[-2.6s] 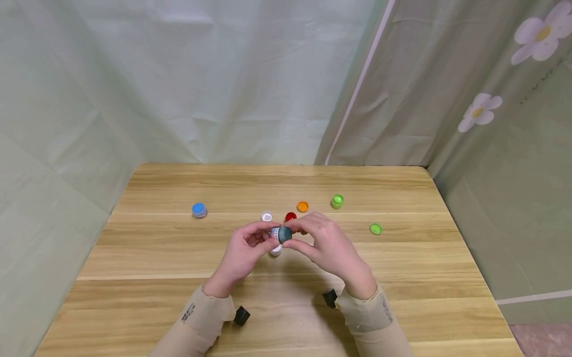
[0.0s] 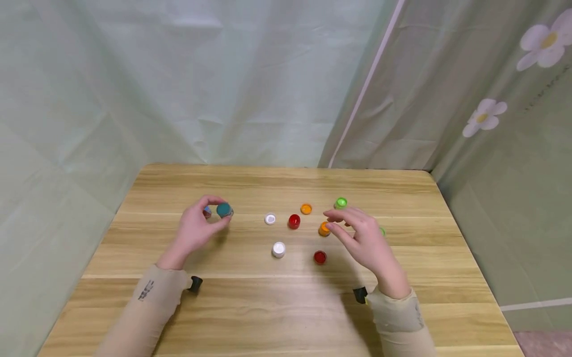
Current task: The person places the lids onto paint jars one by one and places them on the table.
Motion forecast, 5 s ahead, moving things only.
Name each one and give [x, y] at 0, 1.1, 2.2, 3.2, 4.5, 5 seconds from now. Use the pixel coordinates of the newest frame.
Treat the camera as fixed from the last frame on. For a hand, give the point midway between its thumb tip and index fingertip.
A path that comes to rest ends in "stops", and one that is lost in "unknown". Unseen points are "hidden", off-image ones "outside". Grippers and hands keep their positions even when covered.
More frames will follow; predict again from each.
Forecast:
white paint jar: [279, 250] [279, 250] [279, 250] [279, 251] [250, 221] [246, 218]
left hand: [217, 210] [211, 209] [228, 210] [271, 253] [243, 220] [239, 218]
right hand: [316, 221] [319, 230] [322, 229] [322, 233] [271, 222] [259, 217]

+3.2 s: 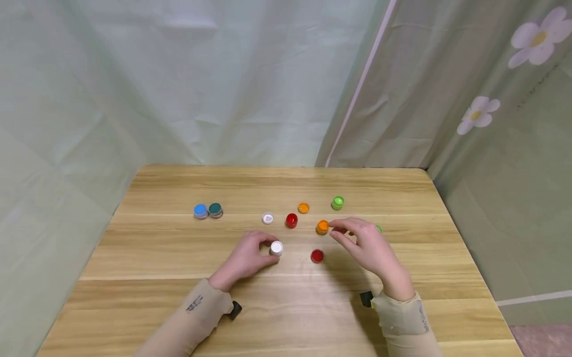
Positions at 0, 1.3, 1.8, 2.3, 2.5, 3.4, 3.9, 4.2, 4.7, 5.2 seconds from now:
white paint jar: [276, 249] [247, 219] [244, 217] [246, 216] [248, 219] [272, 222] [267, 218] [267, 219] [269, 220] [274, 223]
white jar lid: [267, 218] [267, 218] [266, 218] [264, 220] [267, 218] [297, 223] [289, 254] [289, 254] [289, 236] [291, 221]
left hand: [269, 252] [241, 219] [236, 218] [236, 216] [238, 220] [259, 224] [255, 221] [255, 222] [257, 223] [261, 225]
right hand: [319, 231] [268, 221] [257, 217] [254, 219] [253, 216] [292, 206] [282, 232] [274, 255] [275, 237] [280, 222]

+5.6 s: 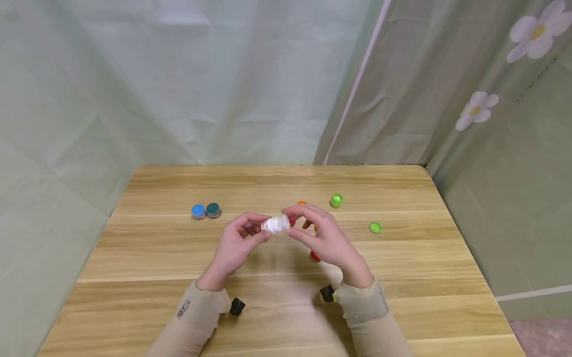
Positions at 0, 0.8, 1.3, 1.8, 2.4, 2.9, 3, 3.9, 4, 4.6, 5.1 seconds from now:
white jar lid: [285, 222] [279, 228] [281, 228] stops
left hand: [260, 227] [262, 229] [264, 232] [265, 232] stops
right hand: [274, 223] [269, 229] [270, 233] [278, 224] [273, 233] [273, 235] [273, 236] [278, 233] [276, 233] [274, 236] [274, 238]

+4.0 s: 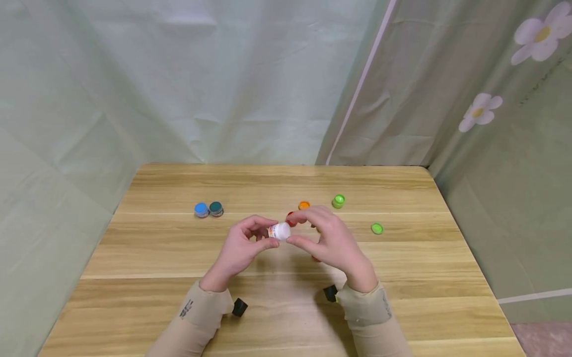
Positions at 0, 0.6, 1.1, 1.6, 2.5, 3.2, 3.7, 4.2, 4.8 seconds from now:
white paint jar: [275, 232] [275, 232] [276, 232] [276, 232] [276, 233] [275, 233] [274, 230] [267, 227] [232, 208]
white jar lid: [284, 230] [284, 232] [286, 230] [285, 231] [286, 230] [284, 228] [283, 227] [272, 223] [235, 205]
left hand: [268, 234] [268, 234] [269, 235] [269, 234] [270, 235] [269, 235] [270, 232] [262, 225] [229, 206]
right hand: [278, 232] [276, 235] [277, 237] [275, 235] [277, 237] [275, 233] [273, 232] [283, 217] [308, 212]

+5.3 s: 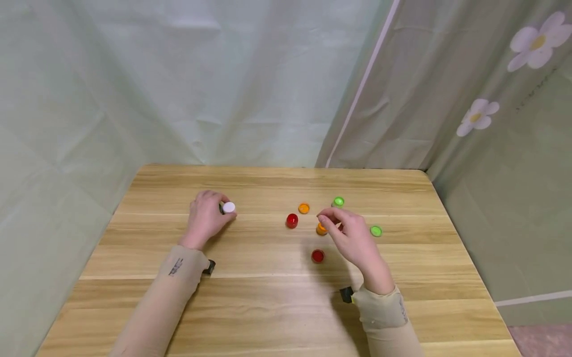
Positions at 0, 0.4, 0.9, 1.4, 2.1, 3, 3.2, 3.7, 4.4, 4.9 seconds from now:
red jar lid: [317, 256] [317, 256] [317, 256] [317, 256] [317, 256] [317, 256] [317, 256] [319, 255] [318, 255] [316, 242]
left hand: [221, 209] [219, 210] [219, 211] [225, 204] [266, 213] [284, 220] [284, 221] [282, 223] [278, 219] [274, 215]
right hand: [310, 218] [311, 220] [311, 221] [315, 220] [322, 234] [312, 256] [310, 258] [302, 259] [303, 260] [298, 250]

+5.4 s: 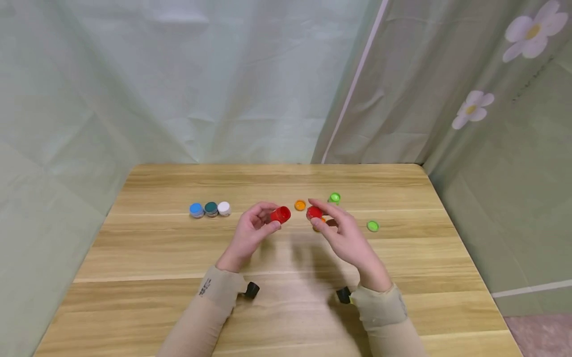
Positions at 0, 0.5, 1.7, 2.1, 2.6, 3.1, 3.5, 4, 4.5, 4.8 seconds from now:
red jar lid: [315, 213] [304, 209] [292, 218] stops
left hand: [271, 215] [272, 217] [275, 219] [276, 219] [276, 220] [277, 222] [279, 224] [276, 220] stops
right hand: [299, 212] [290, 208] [281, 221] [281, 222] [281, 222] [282, 224] [285, 226] [284, 218] [282, 223] [282, 224]

